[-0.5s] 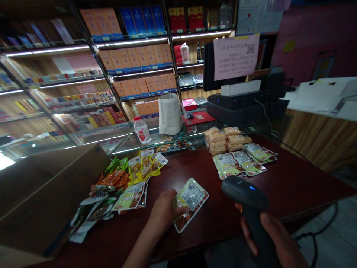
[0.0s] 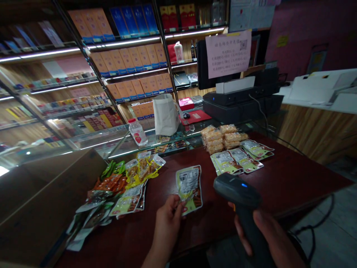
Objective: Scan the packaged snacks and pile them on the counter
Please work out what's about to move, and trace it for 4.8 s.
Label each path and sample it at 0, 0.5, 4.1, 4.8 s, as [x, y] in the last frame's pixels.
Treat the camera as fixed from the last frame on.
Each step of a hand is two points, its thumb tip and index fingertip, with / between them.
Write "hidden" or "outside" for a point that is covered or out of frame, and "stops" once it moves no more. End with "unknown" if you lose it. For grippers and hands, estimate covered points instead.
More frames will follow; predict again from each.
black handheld barcode scanner: [241, 201] hidden hidden [211, 179]
pale green snack pouch: [189, 189] [196, 186] [222, 161] [222, 161]
pale green snack pouch: [127, 202] [127, 202] [161, 194] [186, 174]
left hand: [186, 202]/[184, 205] [192, 200]/[191, 206] [154, 206]/[154, 206] [182, 192]/[182, 195]

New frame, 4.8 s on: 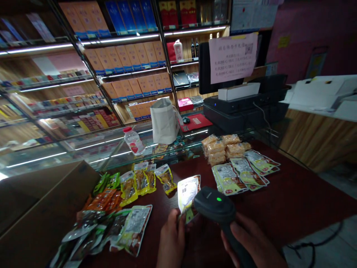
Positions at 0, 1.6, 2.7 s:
black handheld barcode scanner: [219, 213] hidden [234, 217]
pale green snack pouch: [189, 197] [228, 177] [228, 177]
pale green snack pouch: [134, 229] [137, 226] [182, 241]
left hand: [184, 216]/[184, 219] [147, 237]/[142, 221] [171, 236]/[164, 247]

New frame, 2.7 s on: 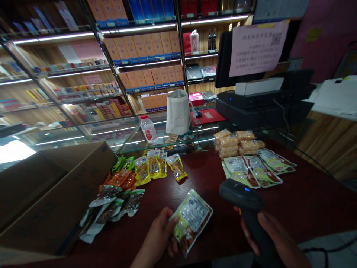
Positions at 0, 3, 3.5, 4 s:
pale green snack pouch: [191, 220] [239, 171] stops
yellow snack packet: [177, 167] [175, 166] [179, 170] [195, 179]
left hand: [183, 214]/[175, 223] [197, 177]/[191, 169] [175, 180]/[173, 173] [192, 182]/[188, 184]

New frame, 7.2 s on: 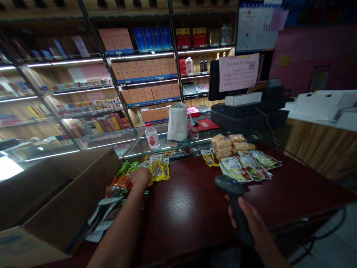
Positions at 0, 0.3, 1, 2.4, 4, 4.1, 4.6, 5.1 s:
black handheld barcode scanner: [233, 194] [233, 194] [231, 193] [218, 194] [230, 191] stops
yellow snack packet: [144, 172] [145, 171] [174, 181] [188, 186] [210, 156] stops
left hand: [150, 174]/[144, 172] [152, 175]/[143, 171] [179, 181]/[173, 177] [191, 193]/[190, 192] [182, 167]/[179, 162] [166, 168]/[159, 162] [160, 167]/[150, 163] [161, 167]/[152, 167]
right hand: [238, 196]/[226, 199] [238, 197]/[227, 201] [236, 195]/[225, 200] [223, 198]/[214, 210] [236, 196]/[226, 207] [237, 195]/[226, 205] [236, 195]/[224, 201] [236, 195]/[224, 202]

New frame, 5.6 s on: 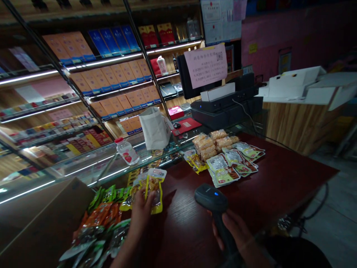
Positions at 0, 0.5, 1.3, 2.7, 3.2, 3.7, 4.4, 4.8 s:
black handheld barcode scanner: [214, 207] [213, 197] [198, 193] [246, 189] [246, 190] [241, 195] [233, 206] [218, 220]
yellow snack packet: [154, 189] [169, 196] [169, 197] [190, 160] [195, 161] stops
yellow snack packet: [147, 186] [147, 186] [147, 186] [147, 186] [147, 186] [146, 188] [163, 200] [162, 197]
left hand: [153, 190]/[149, 189] [170, 203]/[169, 202] [171, 205]/[163, 212] [193, 160]/[187, 166] [194, 161]/[192, 166] [162, 196]/[157, 193] [163, 207]/[154, 203] [164, 204]/[163, 199]
right hand: [222, 213]/[214, 226] [218, 200]/[208, 206] [200, 195]/[195, 204] [253, 186]/[236, 191] [255, 190]/[237, 196] [248, 193]/[229, 198] [240, 205]/[222, 210] [225, 220]/[211, 226]

